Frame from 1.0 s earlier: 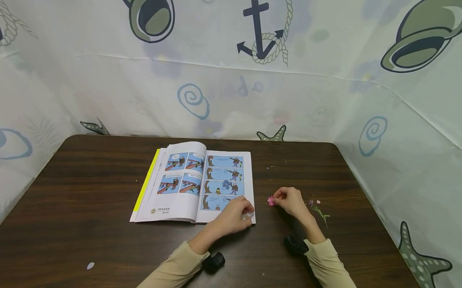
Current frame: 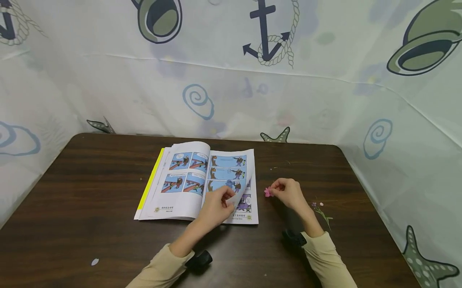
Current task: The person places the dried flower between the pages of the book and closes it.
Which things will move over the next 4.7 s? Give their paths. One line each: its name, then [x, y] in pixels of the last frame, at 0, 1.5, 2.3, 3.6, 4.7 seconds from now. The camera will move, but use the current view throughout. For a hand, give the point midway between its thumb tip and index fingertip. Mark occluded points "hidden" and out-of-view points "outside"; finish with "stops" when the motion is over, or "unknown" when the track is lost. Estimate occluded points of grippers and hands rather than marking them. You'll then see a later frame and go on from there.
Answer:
pink dried flower: [268, 192] [235, 182] [228, 184] stops
left hand: [227, 201] [155, 198] [142, 203] [144, 208] [221, 193]
right hand: [265, 190] [231, 179] [224, 182] [233, 180] [273, 177]

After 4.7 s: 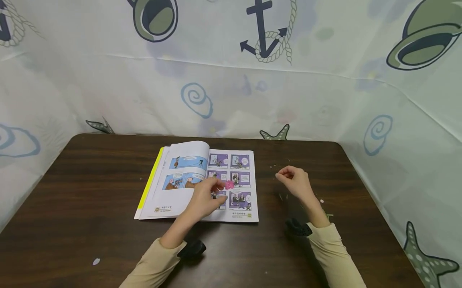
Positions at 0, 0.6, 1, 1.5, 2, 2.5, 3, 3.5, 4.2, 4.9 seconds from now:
left hand: [220, 192] [245, 204] [256, 213] [258, 217] [256, 216] [255, 216] [254, 216] [252, 216] [241, 203] [217, 192]
right hand: [272, 175] [286, 182] [293, 187] [300, 194] [303, 199] [303, 202] [309, 201] [317, 208] stops

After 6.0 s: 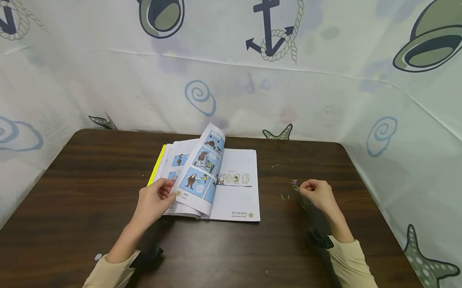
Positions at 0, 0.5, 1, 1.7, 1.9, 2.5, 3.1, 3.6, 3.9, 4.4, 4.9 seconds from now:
dried flower sprig with green stem: [300, 191] [284, 183] [266, 177] [248, 176] [244, 177] [242, 178] stops
left hand: [167, 190] [153, 193] [145, 195] [143, 201] [143, 202] [143, 204] [139, 205] [140, 204] [140, 200] [142, 191] [174, 199]
right hand: [296, 189] [280, 183] [262, 177] [244, 176] [241, 176] [238, 178] [237, 177] [239, 174] [243, 172] [251, 171] [254, 171]

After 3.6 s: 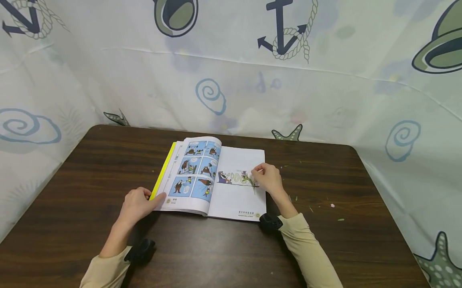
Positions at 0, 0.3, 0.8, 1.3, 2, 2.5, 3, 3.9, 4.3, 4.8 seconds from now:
yellow-covered comic book: [212, 180] [212, 180] [211, 176] [213, 173] [228, 171] [238, 172] [237, 175] [239, 180] stops
left hand: [152, 198] [151, 194] [154, 185] [184, 194] [203, 188] [221, 191] [236, 199] [241, 208] [233, 203] [224, 198]
right hand: [247, 171] [252, 170] [259, 169] [262, 169] [265, 171] [264, 168] [261, 174] [260, 186] [260, 189] [257, 189]

